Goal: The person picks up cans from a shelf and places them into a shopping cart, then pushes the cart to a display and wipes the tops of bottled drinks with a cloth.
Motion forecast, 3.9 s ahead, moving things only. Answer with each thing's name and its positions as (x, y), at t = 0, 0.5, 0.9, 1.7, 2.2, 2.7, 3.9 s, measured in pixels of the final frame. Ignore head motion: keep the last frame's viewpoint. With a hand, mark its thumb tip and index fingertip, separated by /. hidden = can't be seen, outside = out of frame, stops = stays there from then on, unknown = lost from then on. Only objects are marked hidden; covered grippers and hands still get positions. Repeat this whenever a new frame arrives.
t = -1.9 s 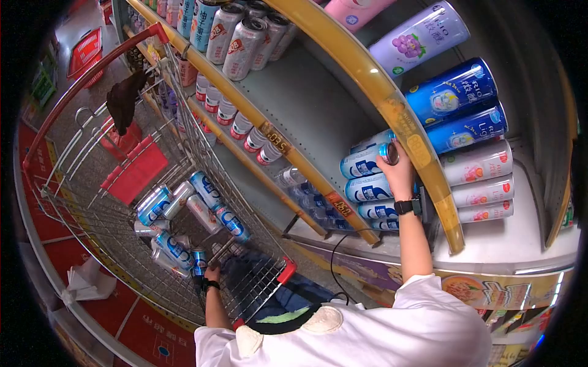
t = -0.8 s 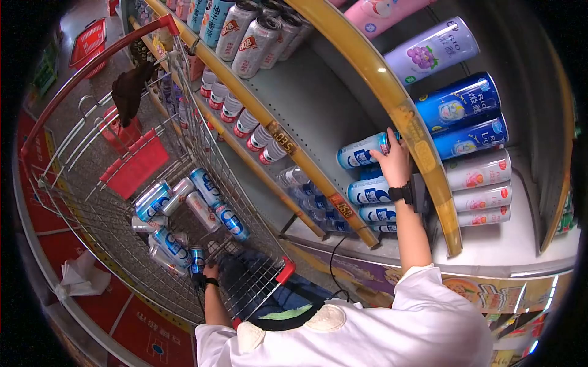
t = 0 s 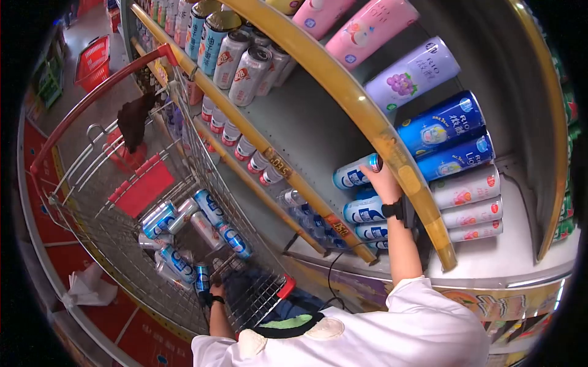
blue and white beer can: (357, 172) (361, 175) (364, 181) stops
left hand: (224, 283)/(220, 283) (223, 281)/(219, 282) (224, 280)/(219, 279) (215, 285)/(213, 287) (221, 282)/(217, 282) (214, 284)/(211, 283) (168, 223)/(163, 208)
right hand: (364, 165)/(376, 151) (366, 175)/(380, 159) (368, 182)/(385, 162) (337, 209)/(336, 210) (342, 206)/(340, 208) (341, 205)/(342, 201) (240, 217)/(245, 216)

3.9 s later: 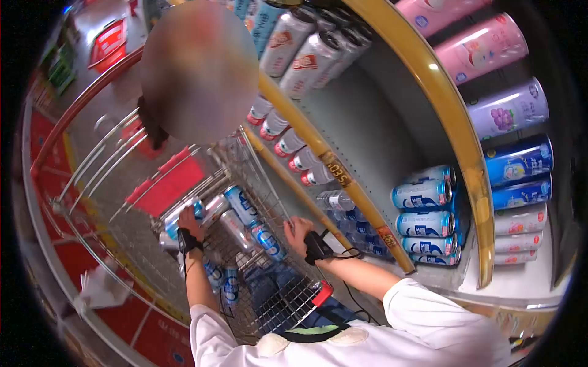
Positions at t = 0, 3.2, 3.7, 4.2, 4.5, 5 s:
blue and white beer can: (186, 219) (417, 214) (425, 209) (416, 214) stops
left hand: (196, 224)/(190, 207) (424, 223)/(425, 198) (427, 222)/(432, 193) (304, 212)/(289, 202) (225, 239)/(215, 238) (232, 257)/(225, 251)

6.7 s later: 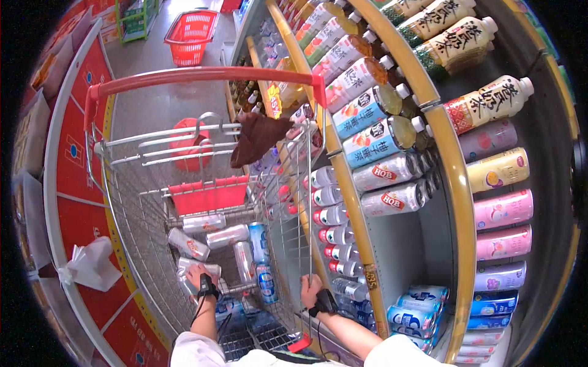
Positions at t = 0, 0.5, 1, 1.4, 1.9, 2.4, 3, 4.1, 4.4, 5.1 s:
blue and white beer can: (227, 306) (227, 306) (227, 306) (227, 306) (227, 306) (351, 288) (417, 285) (412, 303) stops
left hand: (212, 275)/(201, 268) (209, 264)/(198, 258) (207, 257)/(198, 252) (207, 254)/(199, 251) (210, 258)/(202, 258) (330, 281)/(328, 278) (412, 298)/(424, 273) (406, 310)/(418, 292) (381, 293)/(380, 281) (232, 290)/(223, 288)
right hand: (305, 278)/(304, 281) (302, 266)/(303, 267) (302, 256)/(302, 259) (301, 252)/(301, 255) (293, 250)/(299, 246) (379, 304)/(367, 291) (436, 290)/(440, 284) (439, 297)/(444, 294) (429, 294)/(432, 286) (296, 270)/(308, 258)

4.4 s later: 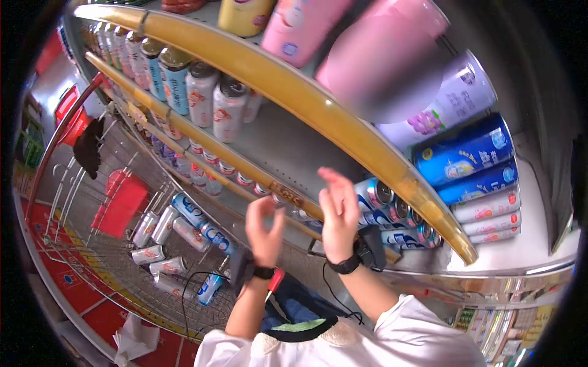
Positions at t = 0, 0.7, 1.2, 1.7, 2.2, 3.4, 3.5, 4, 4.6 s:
blue and white beer can: (210, 288) (210, 288) (220, 284) (227, 302) (197, 283) (266, 199) (280, 190) (314, 147) (356, 161)
left hand: (283, 212)/(271, 200) (214, 277)/(210, 279) (233, 285)/(215, 282) (246, 290)/(230, 282) (213, 282)/(193, 267) (251, 211)/(223, 184) (278, 217)/(261, 179) (319, 167)/(302, 136) (351, 181)/(348, 152)
right hand: (324, 190)/(327, 176) (218, 231)/(219, 213) (223, 235)/(221, 218) (234, 244)/(234, 227) (234, 244)/(230, 227) (278, 189)/(288, 164) (283, 187)/(293, 162) (324, 219)/(313, 210) (318, 230)/(313, 229)

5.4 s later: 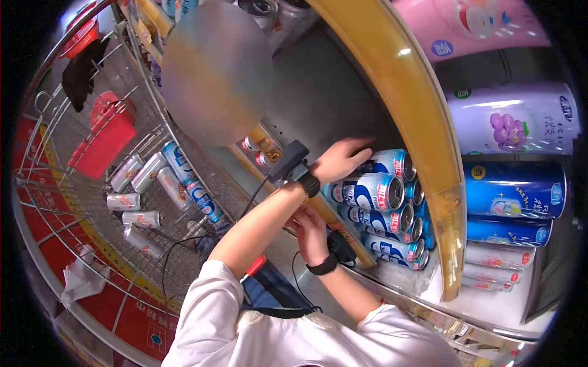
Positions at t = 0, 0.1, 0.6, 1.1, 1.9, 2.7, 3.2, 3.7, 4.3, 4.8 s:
blue and white beer can: (178, 162) (178, 162) (178, 162) (178, 161) (150, 163) (306, 149) (333, 107) (385, 121) (396, 143) (383, 145)
left hand: (369, 154)/(373, 142) (342, 144)/(345, 132) (175, 186)/(171, 179) (180, 156)/(163, 146) (144, 155)/(126, 156) (262, 176)/(231, 122) (324, 140)/(320, 80) (383, 143)/(378, 108) (385, 134)/(384, 134) (382, 136)/(376, 121)
right hand: (297, 212)/(294, 206) (287, 213)/(283, 208) (219, 183)/(218, 189) (220, 185)/(220, 192) (218, 182)/(216, 186) (333, 166)/(349, 135) (321, 186)/(314, 167) (231, 244)/(231, 236) (243, 236)/(240, 227) (234, 241)/(240, 226)

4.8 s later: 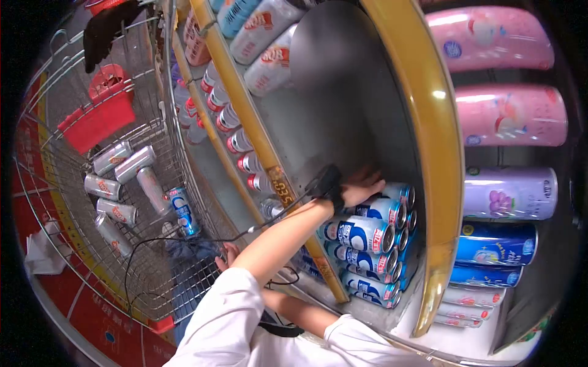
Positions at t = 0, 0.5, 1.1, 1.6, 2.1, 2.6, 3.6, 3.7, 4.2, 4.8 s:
blue and white beer can: (184, 212) (184, 212) (180, 199) (160, 196) (225, 161) (357, 162) (353, 207) (346, 209) stops
left hand: (380, 184)/(376, 169) (151, 178)/(152, 176) (189, 202)/(169, 180) (159, 188)/(130, 170) (246, 193)/(194, 94) (357, 192)/(365, 138) (335, 233)/(352, 187) (321, 220)/(324, 174) (154, 190)/(141, 183) (164, 181)/(160, 185)
right hand: (217, 259)/(225, 246) (196, 202)/(201, 201) (197, 198)/(201, 195) (194, 190)/(198, 186) (259, 210)/(222, 204) (288, 244)/(264, 241) (258, 237)/(252, 229) (249, 231)/(246, 220) (212, 192)/(207, 200) (210, 192)/(205, 198)

